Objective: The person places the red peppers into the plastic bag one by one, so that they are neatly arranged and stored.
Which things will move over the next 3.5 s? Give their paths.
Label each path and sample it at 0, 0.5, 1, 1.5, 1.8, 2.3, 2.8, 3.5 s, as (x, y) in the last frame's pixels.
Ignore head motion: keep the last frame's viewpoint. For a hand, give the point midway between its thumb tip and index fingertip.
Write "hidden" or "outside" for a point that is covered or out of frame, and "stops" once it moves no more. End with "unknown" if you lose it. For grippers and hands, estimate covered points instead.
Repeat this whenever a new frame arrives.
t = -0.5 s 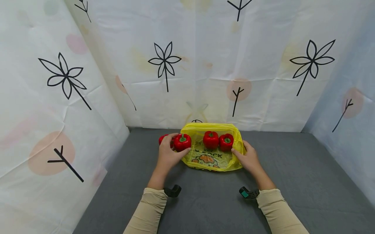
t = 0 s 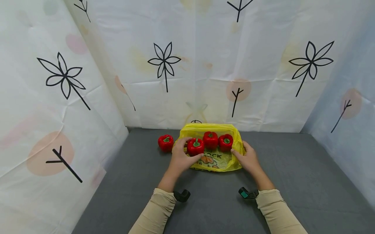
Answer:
red bell pepper: (196, 147) (214, 151) (223, 154) (223, 156) stops
red bell pepper: (166, 143) (166, 143) (166, 143) (166, 143) (166, 143) (166, 143) (166, 141) (186, 139)
left hand: (197, 147) (216, 152) (225, 155) (225, 157) (223, 156) (178, 137) (166, 140) (186, 139)

